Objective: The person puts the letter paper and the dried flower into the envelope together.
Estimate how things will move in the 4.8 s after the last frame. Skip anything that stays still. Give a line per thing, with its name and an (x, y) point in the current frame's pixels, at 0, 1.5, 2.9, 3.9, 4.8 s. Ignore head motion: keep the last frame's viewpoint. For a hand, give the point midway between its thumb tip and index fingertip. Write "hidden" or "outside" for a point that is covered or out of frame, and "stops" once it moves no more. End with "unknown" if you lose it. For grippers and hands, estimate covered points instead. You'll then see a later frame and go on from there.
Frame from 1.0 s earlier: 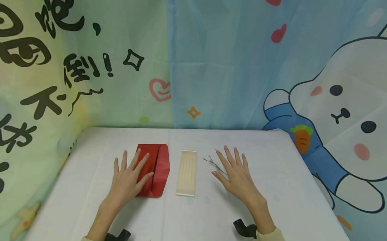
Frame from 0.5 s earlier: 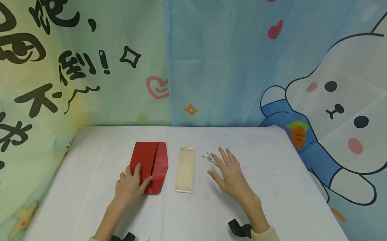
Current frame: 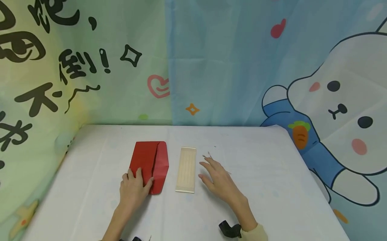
left hand: (155, 172) (155, 171) (161, 181) stops
right hand: (208, 167) (168, 173) (168, 172) (195, 166) (196, 163)

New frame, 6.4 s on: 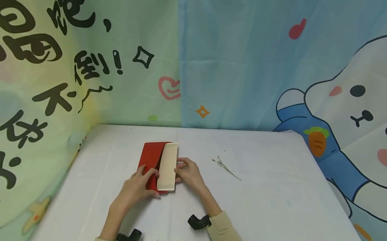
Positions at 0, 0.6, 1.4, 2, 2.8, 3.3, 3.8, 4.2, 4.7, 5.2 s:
cream lined letter paper: (168, 167) (164, 167) (161, 168) (159, 167) hidden hidden hidden hidden hidden hidden
right hand: (184, 163) (178, 165) (173, 164) (170, 165) (169, 165) (180, 164) (201, 156) (221, 155) (235, 163) (234, 167)

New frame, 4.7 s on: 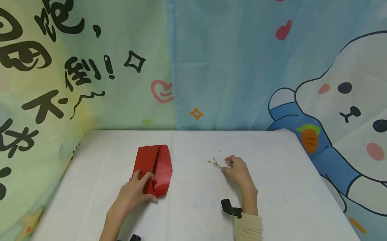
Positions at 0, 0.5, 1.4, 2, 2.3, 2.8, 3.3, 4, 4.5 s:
dried flower sprig: (221, 168) (222, 168) (221, 167) (214, 166) (205, 167) (188, 166) (176, 166) (162, 167) (154, 170)
right hand: (230, 163) (230, 167) (229, 168) (222, 165) (213, 165) (197, 164) (185, 163) (172, 164) (165, 165)

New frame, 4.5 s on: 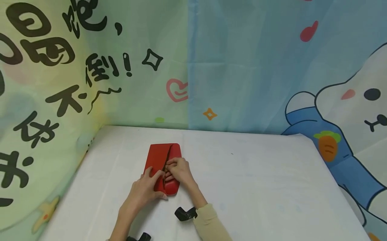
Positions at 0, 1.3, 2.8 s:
left hand: (175, 184) (177, 185) (178, 177)
right hand: (176, 164) (182, 167) (208, 173)

